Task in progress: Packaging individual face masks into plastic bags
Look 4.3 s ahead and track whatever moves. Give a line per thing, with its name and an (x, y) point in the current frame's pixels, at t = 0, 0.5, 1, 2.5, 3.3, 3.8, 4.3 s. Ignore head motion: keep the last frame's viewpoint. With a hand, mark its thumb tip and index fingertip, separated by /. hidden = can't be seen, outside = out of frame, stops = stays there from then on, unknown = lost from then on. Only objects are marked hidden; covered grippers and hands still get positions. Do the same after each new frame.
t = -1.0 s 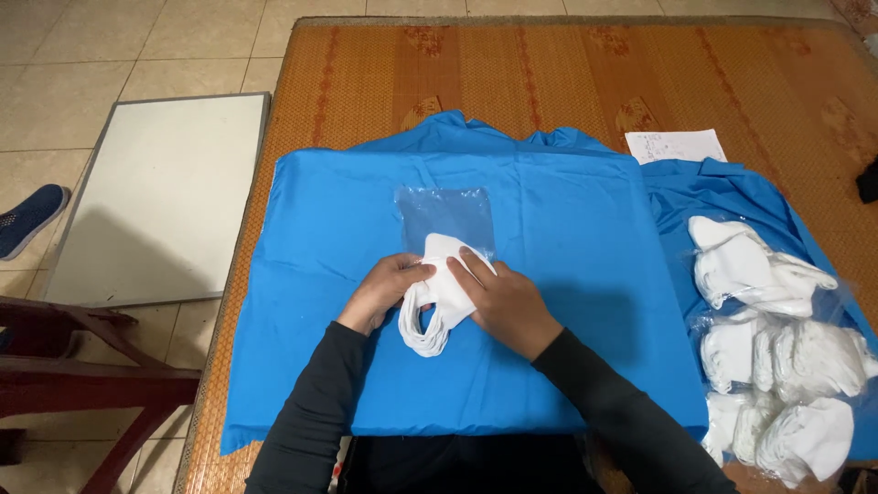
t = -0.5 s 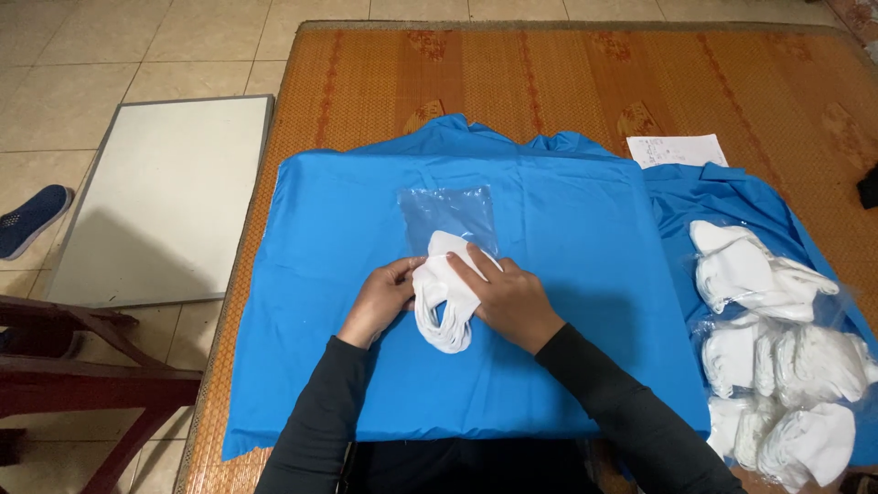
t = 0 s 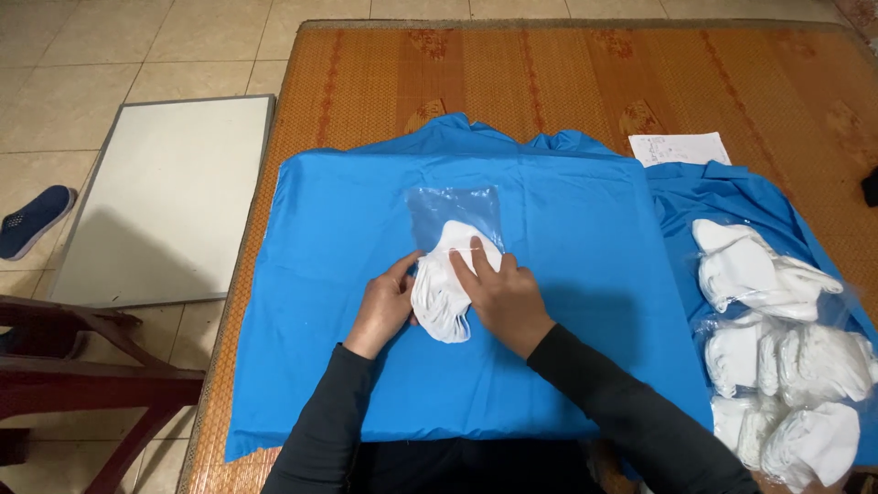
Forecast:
stack of white face masks: (453, 276) (454, 248) (437, 226) (438, 226) (440, 226) (437, 232) (437, 233)
clear plastic bag: (454, 233) (449, 230) (434, 231) (440, 239) (443, 241) (438, 244) (434, 236)
left hand: (418, 281)/(419, 257) (422, 286)/(408, 242) (425, 293)/(411, 238) (437, 275)/(404, 227) (447, 260)/(445, 221) (416, 280)/(428, 260) (429, 316)/(416, 279)
right hand: (486, 273)/(449, 251) (474, 260)/(428, 227) (449, 246)/(411, 213) (450, 307)/(439, 272) (450, 323)/(442, 298) (487, 314)/(469, 289) (475, 282)/(475, 282)

